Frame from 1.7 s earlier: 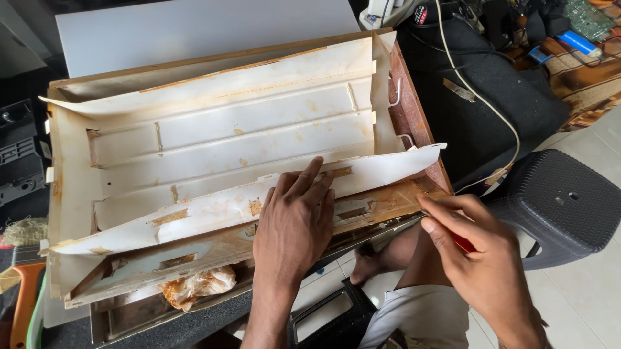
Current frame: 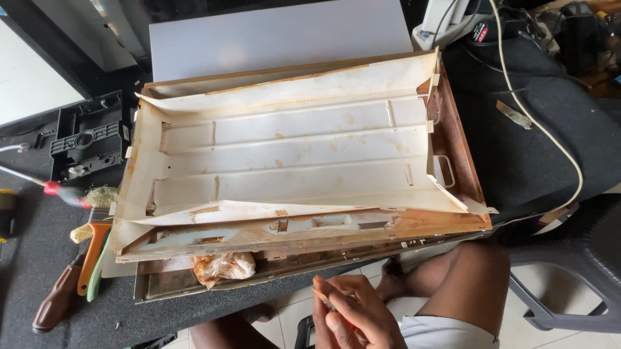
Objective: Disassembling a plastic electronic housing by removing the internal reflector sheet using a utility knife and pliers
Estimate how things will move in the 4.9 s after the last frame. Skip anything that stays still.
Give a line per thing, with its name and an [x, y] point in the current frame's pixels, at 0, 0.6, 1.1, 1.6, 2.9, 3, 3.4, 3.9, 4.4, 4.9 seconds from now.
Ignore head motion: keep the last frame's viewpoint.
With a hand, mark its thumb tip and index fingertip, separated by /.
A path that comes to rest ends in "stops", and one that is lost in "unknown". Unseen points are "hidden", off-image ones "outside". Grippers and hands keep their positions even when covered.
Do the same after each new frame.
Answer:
red utility knife: [342, 318] [330, 323] [356, 304] [404, 291] [523, 259] [525, 255] [550, 238] [537, 232] [543, 234] [528, 232]
white reflector sheet: [286, 150] [286, 150] [286, 150] [286, 150] [257, 149] [256, 149] [252, 149] [254, 147] stops
right hand: [335, 316]/[320, 277] [353, 308]/[340, 260] [506, 219]/[508, 199] [401, 274]/[391, 271] [513, 267]/[490, 222] [515, 261]/[489, 220] [515, 252]/[494, 221] [516, 248]/[479, 222] [520, 245]/[483, 220] [506, 241]/[474, 218]

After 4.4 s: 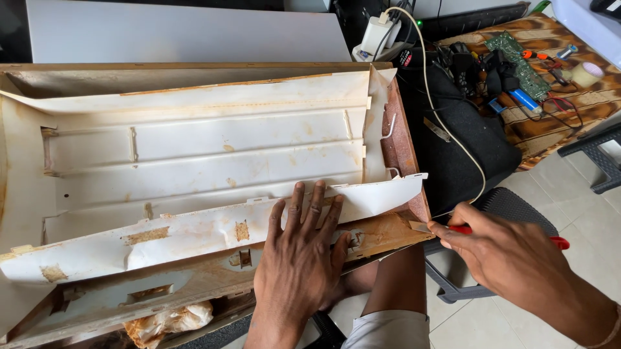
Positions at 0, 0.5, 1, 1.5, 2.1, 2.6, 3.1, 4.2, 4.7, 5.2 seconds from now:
red utility knife: [475, 233] [467, 232] [458, 234] [464, 233] [446, 234] [456, 223] [449, 220] [441, 220] [450, 222] [452, 224]
right hand: [459, 244]/[428, 225] [451, 242]/[424, 224] [443, 242]/[421, 226] [451, 242]/[423, 223] [438, 244]/[407, 223] [440, 230]/[415, 216] [434, 227]/[410, 215] [429, 231]/[405, 216] [434, 231]/[415, 217] [438, 237]/[416, 220]

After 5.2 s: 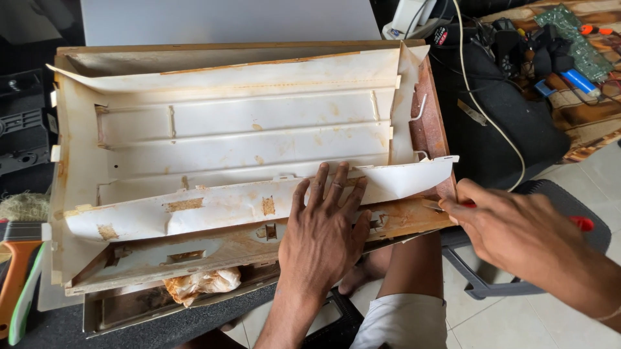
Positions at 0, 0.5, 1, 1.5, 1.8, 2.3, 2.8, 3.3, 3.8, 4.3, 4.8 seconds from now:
red utility knife: [485, 208] [484, 207] [494, 207] [490, 206] [484, 209] [486, 205] [484, 207] [475, 207] [465, 209] [458, 208] [470, 205]
right hand: [468, 221]/[446, 204] [462, 219]/[446, 199] [458, 218]/[452, 198] [464, 216]/[451, 197] [458, 217]/[444, 198] [459, 214]/[450, 197] [453, 216]/[444, 200] [446, 214]/[437, 201] [448, 217]/[428, 201] [436, 217]/[420, 201] [435, 217]/[423, 200]

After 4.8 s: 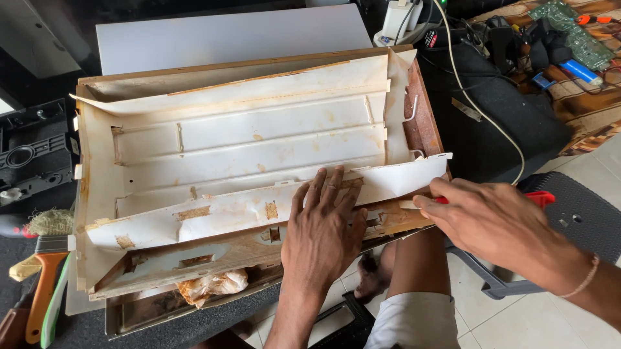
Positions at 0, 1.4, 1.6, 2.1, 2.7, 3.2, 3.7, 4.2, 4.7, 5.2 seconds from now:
red utility knife: [461, 201] [438, 204] [447, 200] [441, 205] [456, 198] [437, 207] [437, 200] [436, 207] [438, 202] [443, 205]
right hand: [428, 214]/[416, 199] [416, 216]/[401, 205] [415, 216]/[409, 204] [430, 219]/[404, 201] [420, 215]/[416, 202] [419, 217]/[406, 202] [426, 218]/[400, 201] [418, 217]/[403, 206] [410, 218]/[402, 207] [413, 220]/[403, 206]

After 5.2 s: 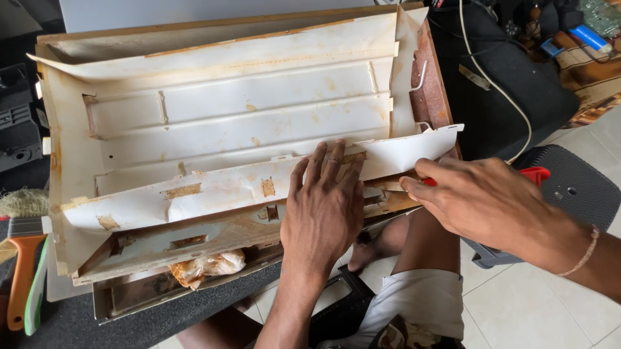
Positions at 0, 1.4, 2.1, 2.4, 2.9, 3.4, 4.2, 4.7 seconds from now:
red utility knife: [452, 180] [487, 181] [464, 182] [467, 182] [463, 183] [467, 178] [458, 179] [465, 180]
left hand: [359, 188]/[360, 160] [355, 189]/[358, 165] [354, 188]/[358, 163] [355, 189]/[356, 167] [355, 189]/[357, 167] [356, 188]/[354, 171] [356, 188]/[355, 169] [355, 189]/[356, 166]
right hand: [421, 197]/[409, 183] [454, 197]/[443, 180] [442, 193]/[432, 183] [446, 195]/[429, 179] [436, 191]/[427, 181] [435, 193]/[424, 176] [434, 192]/[419, 179] [436, 196]/[425, 182]

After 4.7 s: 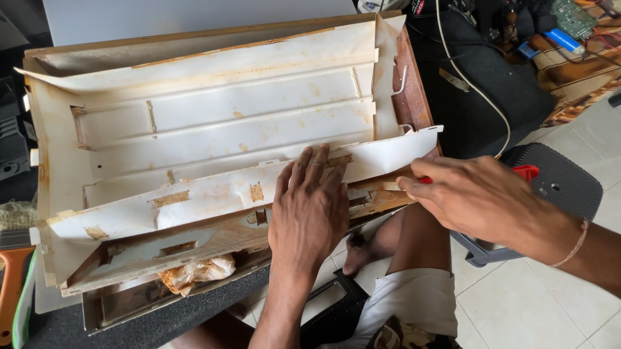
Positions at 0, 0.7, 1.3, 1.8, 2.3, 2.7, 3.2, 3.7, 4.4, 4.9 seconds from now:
red utility knife: [446, 179] [440, 187] [456, 181] [460, 179] [432, 183] [493, 205] [452, 238] [399, 259] [287, 309] [38, 240]
white reflector sheet: [225, 136] [225, 138] [225, 140] [223, 134] [222, 137] [229, 137] [249, 132] [256, 145] stops
left hand: [342, 191]/[342, 169] [341, 189]/[341, 171] [342, 190]/[343, 170] [342, 189]/[342, 168] [341, 188]/[343, 164] [341, 184]/[339, 160] [342, 189]/[348, 164] [351, 251]/[355, 224] [297, 310]/[262, 294] [39, 261]/[18, 235]
right hand: [420, 196]/[409, 182] [429, 197]/[406, 182] [423, 197]/[417, 185] [431, 196]/[418, 181] [417, 196]/[394, 179] [461, 196]/[447, 164] [448, 218]/[433, 219] [400, 239]/[383, 250] [327, 304]/[305, 283] [321, 269]/[314, 268]

